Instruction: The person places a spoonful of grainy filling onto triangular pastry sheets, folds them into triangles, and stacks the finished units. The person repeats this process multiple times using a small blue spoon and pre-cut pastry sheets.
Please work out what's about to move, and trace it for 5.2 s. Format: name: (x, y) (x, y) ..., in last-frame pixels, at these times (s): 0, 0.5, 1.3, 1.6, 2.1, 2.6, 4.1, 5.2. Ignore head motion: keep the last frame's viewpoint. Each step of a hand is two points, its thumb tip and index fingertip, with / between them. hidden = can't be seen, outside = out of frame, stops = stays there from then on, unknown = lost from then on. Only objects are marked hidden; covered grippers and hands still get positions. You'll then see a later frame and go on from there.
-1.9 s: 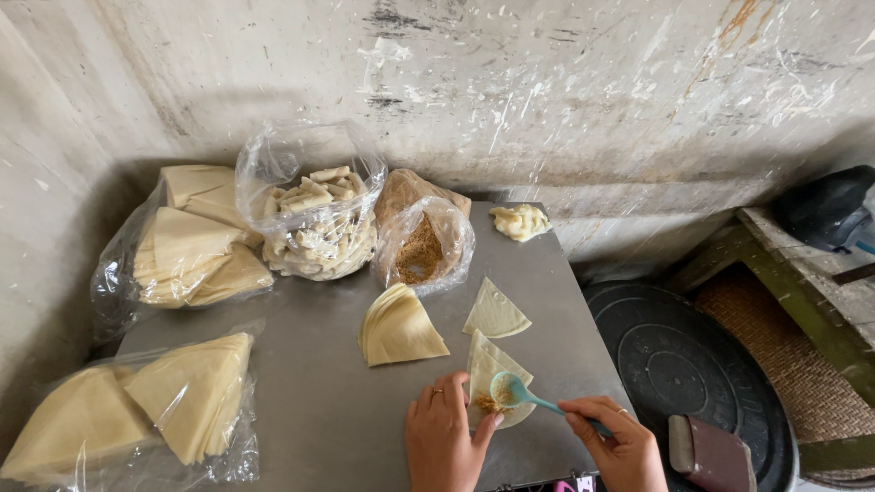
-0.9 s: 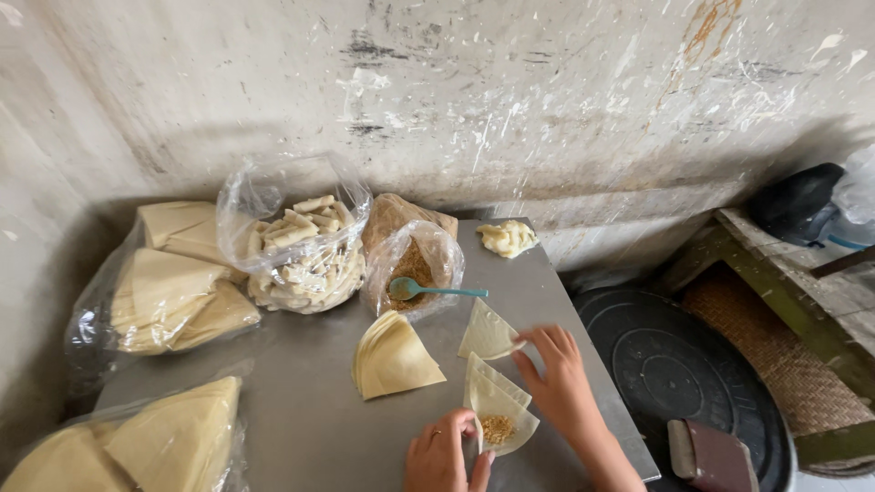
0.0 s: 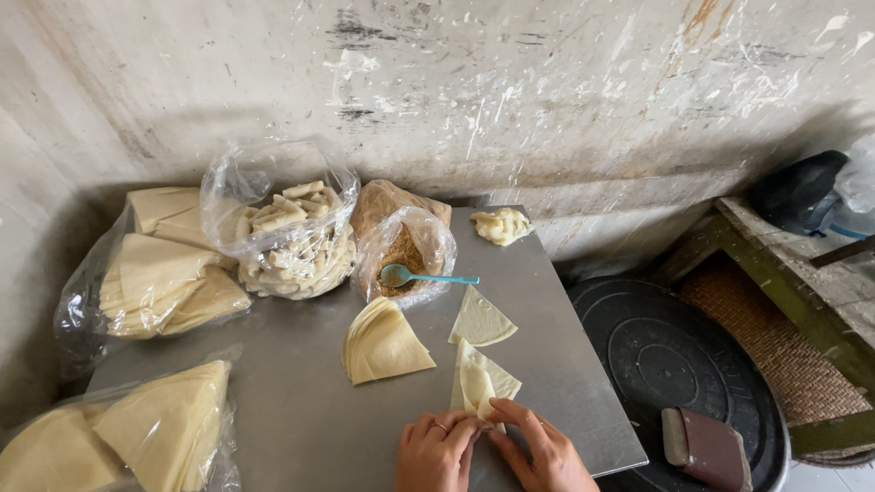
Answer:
small blue spoon: (413, 276) (413, 276) (413, 276) (413, 276) (413, 276) (413, 276) (406, 280) (492, 380)
triangular pastry sheet: (476, 390) (470, 379) (474, 383) (473, 383) (468, 376) (466, 352) hidden hidden
triangular pastry sheet: (503, 383) (503, 383) (503, 383) (503, 383) (503, 383) (503, 383) (503, 383) (455, 388)
left hand: (473, 432)/(475, 422) (475, 418)/(464, 412) (469, 400)/(458, 399) (470, 399)/(461, 398) (463, 388)/(441, 370) (465, 404)/(448, 400) (455, 403)/(443, 386) (471, 410)/(435, 374)
right hand: (498, 434)/(500, 401) (482, 411)/(479, 388) (485, 397)/(500, 393) (490, 403)/(485, 392) (492, 397)/(480, 374) (490, 358)/(466, 332) (438, 286)/(435, 273) (533, 395)/(528, 377)

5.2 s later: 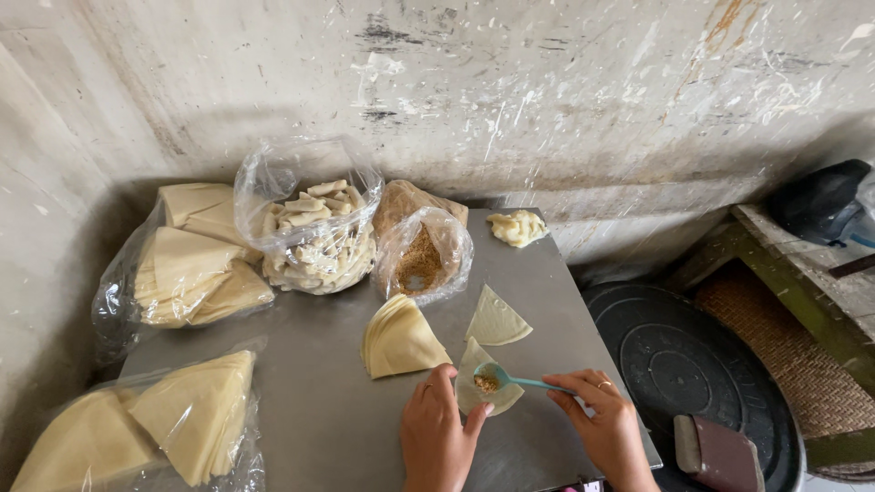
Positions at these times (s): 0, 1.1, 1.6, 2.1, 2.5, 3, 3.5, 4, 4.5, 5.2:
small blue spoon: (510, 380) (427, 271) stops
triangular pastry sheet: (484, 383) (486, 384) (484, 378) (481, 377) (479, 367) (480, 369) (474, 370) (480, 408) (475, 400) (521, 266)
left hand: (489, 408)/(454, 372) (479, 414)/(469, 383) (475, 419)/(460, 376) (468, 403)/(467, 401) (462, 392)/(466, 382) (477, 383)/(464, 385) (472, 386)/(463, 385) (478, 420)/(465, 416) (465, 409)/(444, 383) (485, 360)/(471, 339)
right hand: (551, 396)/(546, 378) (458, 279)/(460, 254) (507, 397)/(523, 387) (487, 415)/(492, 389) (484, 386)/(490, 373) (495, 386)/(502, 380) (488, 391)/(488, 379) (492, 420)/(489, 410) (502, 419)/(487, 374) (526, 297)/(536, 282)

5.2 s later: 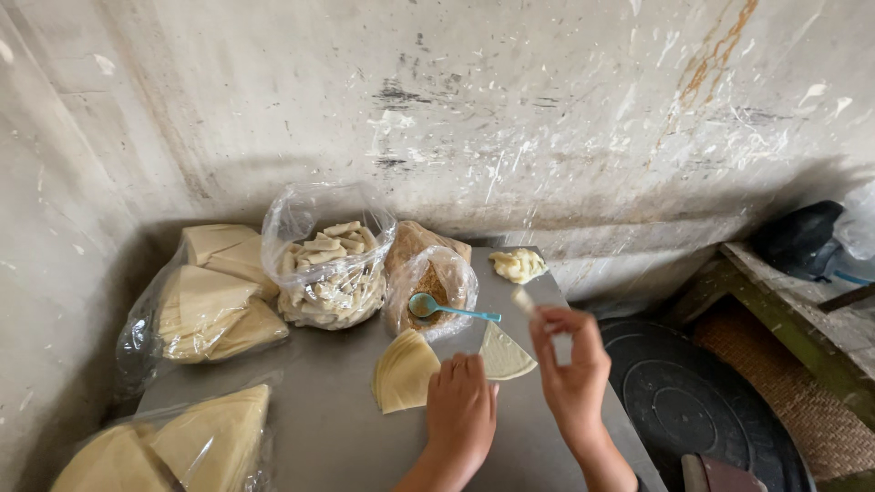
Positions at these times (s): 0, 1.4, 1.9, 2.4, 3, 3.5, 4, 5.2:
small blue spoon: (440, 309) (433, 304) (434, 298) (474, 301) (525, 345) (518, 332) (436, 305) (437, 308)
left hand: (492, 394)/(478, 373) (485, 355)/(478, 349) (485, 361)/(478, 351) (487, 362)/(477, 350) (498, 368)/(479, 350) (494, 369)/(479, 347) stops
right hand: (529, 330)/(537, 315) (480, 325)/(458, 293) (470, 306)/(461, 293) (512, 311)/(507, 298) (579, 369)/(556, 340) (565, 351)/(552, 329) (501, 317)/(494, 302) (519, 344)/(509, 323)

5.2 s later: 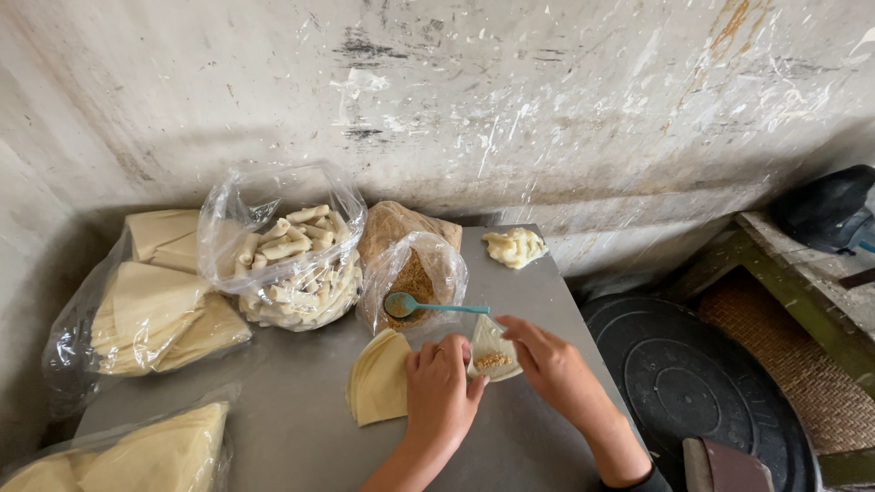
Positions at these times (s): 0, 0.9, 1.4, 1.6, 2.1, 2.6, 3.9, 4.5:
triangular pastry sheet: (492, 353) (496, 347) (490, 345) (491, 344) (482, 337) (487, 335) (477, 319) (478, 300)
left hand: (484, 380)/(467, 351) (481, 373)/(485, 367) (480, 373)/(484, 369) (484, 367)/(483, 364) (484, 352)/(474, 337) (487, 357)/(474, 351) (472, 324)/(466, 310) (397, 364)/(351, 338)
right hand: (514, 346)/(503, 322) (520, 356)/(528, 348) (502, 358)/(502, 342) (496, 376)/(495, 354) (486, 352)/(496, 333) (503, 354)/(506, 343) (520, 337)/(488, 305) (499, 310)/(482, 285)

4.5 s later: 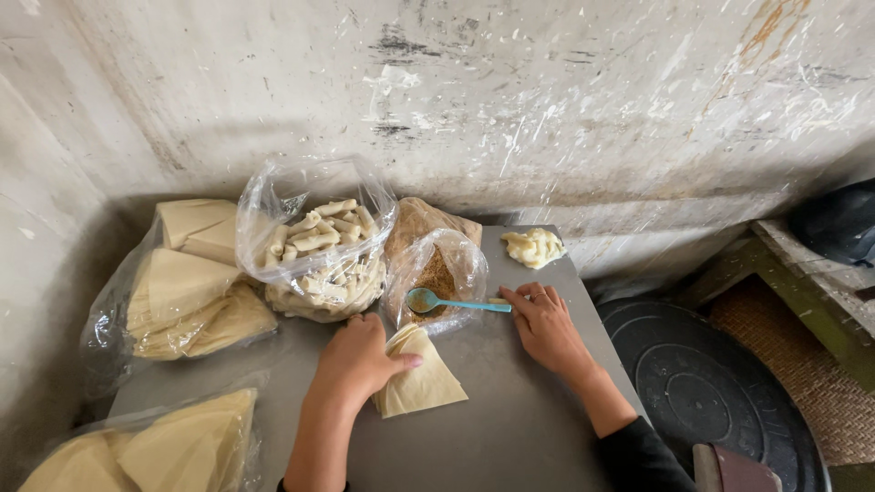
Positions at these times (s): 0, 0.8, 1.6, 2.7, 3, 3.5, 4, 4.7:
stack of triangular pastry sheets: (417, 374) (428, 376) (501, 335) (471, 349) (479, 339) (455, 339) (457, 336) (479, 350)
triangular pastry sheet: (499, 302) (402, 205) hidden hidden hidden hidden hidden hidden
triangular pastry sheet: hidden hidden hidden (509, 330) (503, 319) (542, 293) (519, 328) (527, 332)
left hand: (419, 361)/(374, 334) (438, 383)/(419, 358) (477, 317)/(490, 333) (457, 345)/(460, 342) (455, 342)/(463, 338) (436, 335)/(442, 334) (439, 337)/(445, 329) (473, 347)/(473, 337)
right hand: (519, 313)/(503, 288) (406, 240)/(407, 212) (500, 341)/(507, 323) (533, 303)/(527, 301) (535, 304)/(509, 322) (559, 288)/(549, 283) (534, 350)/(509, 332) (489, 366)/(498, 342)

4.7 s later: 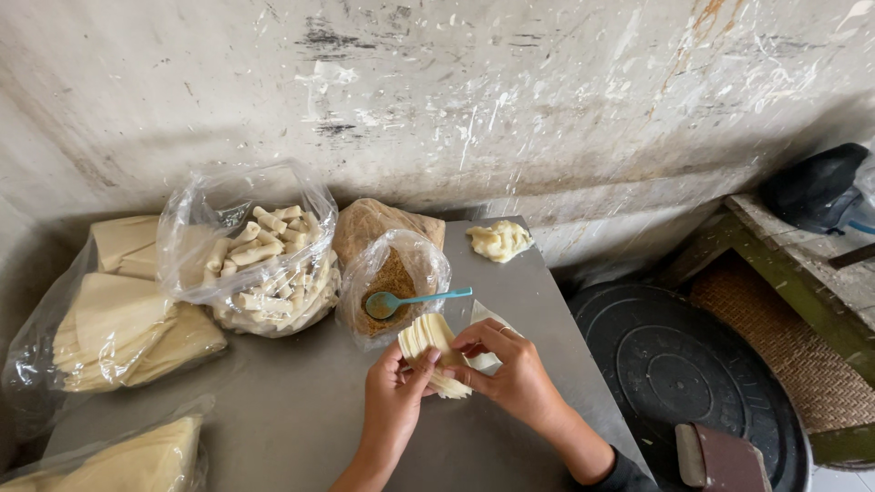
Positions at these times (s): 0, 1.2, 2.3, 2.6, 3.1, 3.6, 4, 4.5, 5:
stack of triangular pastry sheets: (435, 355) (430, 358) (438, 361) (427, 359) (444, 364) (423, 363) (412, 361) (406, 358) (424, 359)
triangular pastry sheet: (487, 332) (494, 339) (493, 351) (493, 351) hidden hidden hidden hidden hidden
triangular pastry sheet: hidden hidden (490, 321) (506, 312) (482, 342) (482, 342) (482, 342) hidden hidden
triangular pastry sheet: hidden hidden hidden hidden hidden (521, 309) (492, 333) (487, 340) (492, 342)
left hand: (433, 351)/(435, 340) (426, 347)/(429, 333) (427, 353)/(430, 343) (420, 350)/(425, 338) (456, 364)/(448, 345) (416, 353)/(411, 335) (413, 351)/(404, 330) (412, 347)/(398, 326) (431, 348)/(420, 332)
right hand: (448, 371)/(457, 344) (523, 333)/(529, 331) (506, 317)/(498, 311) (528, 304)/(518, 299) (475, 359)/(466, 353) (555, 289)/(544, 285) (508, 352)/(488, 339) (500, 361)/(484, 356) (495, 347)/(486, 332)

